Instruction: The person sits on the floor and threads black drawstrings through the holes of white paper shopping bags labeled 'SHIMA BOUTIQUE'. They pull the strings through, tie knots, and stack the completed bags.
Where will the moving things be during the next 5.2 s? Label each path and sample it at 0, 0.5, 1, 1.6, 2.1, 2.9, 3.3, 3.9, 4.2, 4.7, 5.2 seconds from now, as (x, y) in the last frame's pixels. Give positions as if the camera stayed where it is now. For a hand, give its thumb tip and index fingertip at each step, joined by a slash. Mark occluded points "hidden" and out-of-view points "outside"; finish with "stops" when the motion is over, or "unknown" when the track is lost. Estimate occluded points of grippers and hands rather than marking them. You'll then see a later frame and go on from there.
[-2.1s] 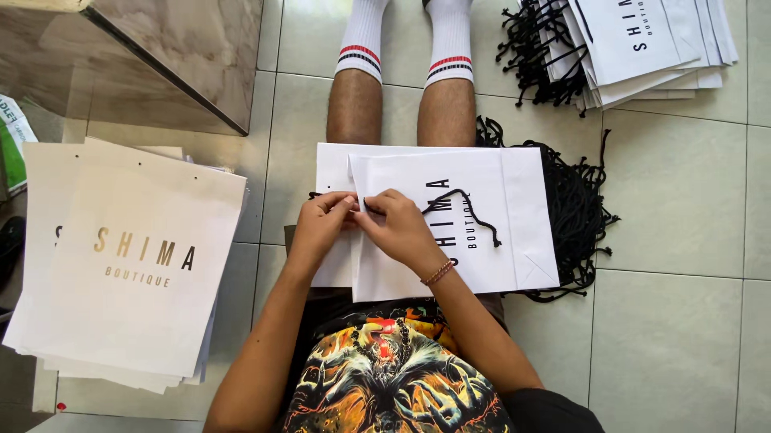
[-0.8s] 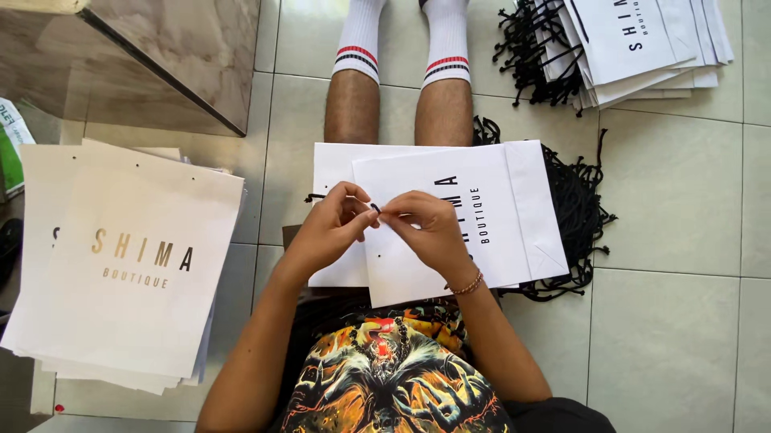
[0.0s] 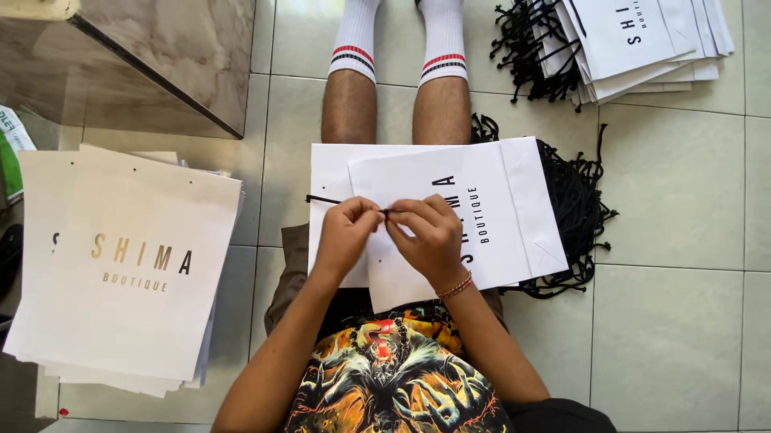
white SHIMA BOUTIQUE paper bag: (458, 223) (458, 223) (458, 223) (446, 216) (457, 216) (456, 214) (455, 213) (459, 212) (462, 204) stops
black drawstring cord: (384, 213) (391, 213) (387, 209) (467, 197) (401, 208) (415, 209) (416, 210) (415, 216) (416, 215) (365, 252) (381, 224)
left hand: (379, 214)/(384, 218) (391, 224)/(390, 219) (384, 212)/(383, 208) (363, 209)/(345, 185) (402, 236)/(403, 224) (364, 254)/(360, 240) (367, 252)/(367, 244) (379, 252)/(379, 252) (383, 254)/(378, 240) (331, 228)/(347, 230) (372, 222)/(368, 213)
right hand: (385, 212)/(386, 217) (401, 213)/(398, 214) (389, 211)/(385, 200) (578, 205)/(572, 199) (412, 232)/(410, 229) (381, 251)/(383, 253) (380, 247)/(384, 246) (388, 259)/(381, 251) (392, 256)/(386, 242) (378, 267)/(376, 233) (393, 250)/(381, 244)

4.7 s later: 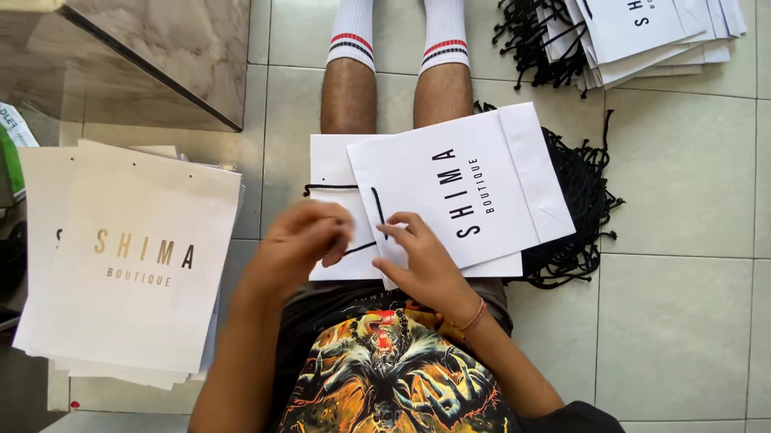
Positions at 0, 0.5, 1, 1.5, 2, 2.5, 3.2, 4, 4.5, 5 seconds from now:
white SHIMA BOUTIQUE paper bag: (460, 194) (461, 194) (461, 194) (461, 194) (461, 194) (463, 192) (459, 184) (443, 176) (616, 58) (670, 7)
white SHIMA BOUTIQUE paper bag: (331, 172) (331, 172) (331, 172) (331, 172) (331, 172) (331, 172) (331, 172) (331, 172) (331, 172) (436, 212)
black drawstring cord: (364, 245) (380, 217) (386, 224) (389, 229) (388, 234) (378, 236) (365, 193) (367, 191) (498, 90) outside
left hand: (328, 222)/(344, 223) (370, 215)/(367, 206) (384, 232)/(385, 237) (387, 245)/(392, 238) (389, 243)/(393, 237) (358, 206)/(361, 192) (325, 188)/(320, 195) (359, 215)/(366, 216) (357, 208)/(360, 211) (352, 218)/(312, 194)
right hand: (379, 260)/(375, 226) (392, 243)/(379, 237) (392, 233)/(394, 237) (399, 237)/(395, 230) (400, 236)/(395, 235) (398, 245)/(391, 211) (404, 240)/(397, 239) (434, 247)/(409, 260) (589, 152)/(664, 130) (510, 202)/(514, 194)

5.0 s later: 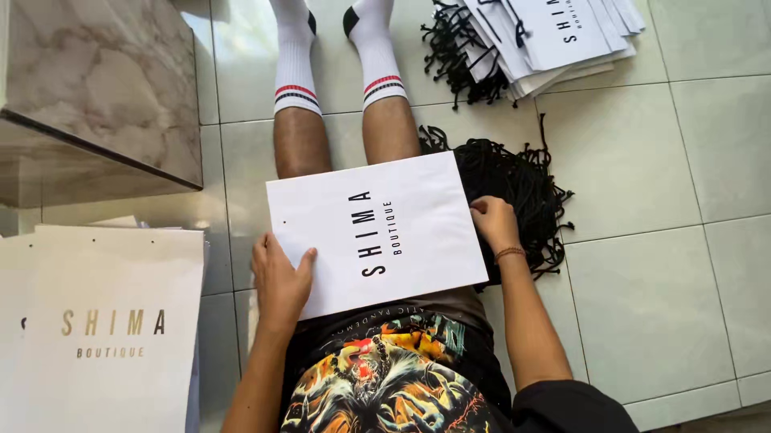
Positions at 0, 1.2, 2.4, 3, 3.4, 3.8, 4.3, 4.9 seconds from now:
white SHIMA BOUTIQUE paper bag: (378, 233) (408, 235) (409, 236) (408, 234) (413, 234) (419, 235) (421, 237) (426, 236)
black drawstring cord: hidden (391, 232) (424, 215) (420, 217) (415, 215) (414, 220) stops
left hand: (313, 252)/(271, 235) (331, 250)/(328, 239) (309, 246)/(298, 225) (309, 236)/(305, 222) (308, 227)/(303, 219) (323, 235)/(317, 223) (326, 240)/(329, 239) (328, 245)/(327, 244)
right hand: (468, 210)/(470, 201) (396, 235)/(388, 231) (331, 232)/(330, 233) (327, 225)/(329, 227) (321, 237)/(326, 231) (336, 242)/(328, 230) (342, 251)/(331, 238) (348, 247)/(334, 232)

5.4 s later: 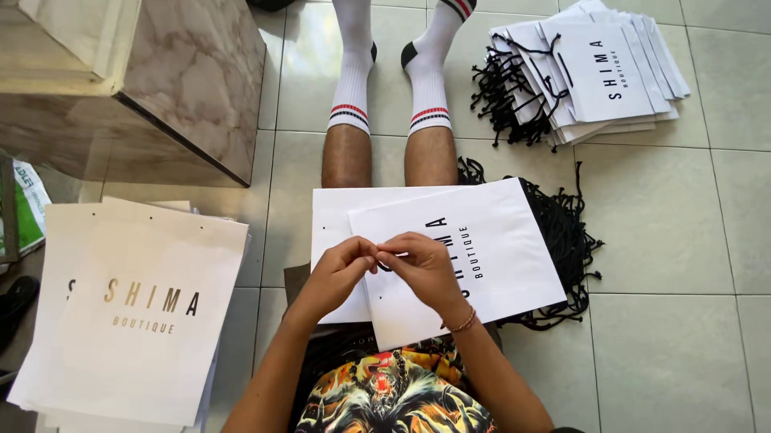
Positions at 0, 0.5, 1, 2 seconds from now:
black drawstring cord: (384, 263) (386, 251) (382, 248) (375, 244)

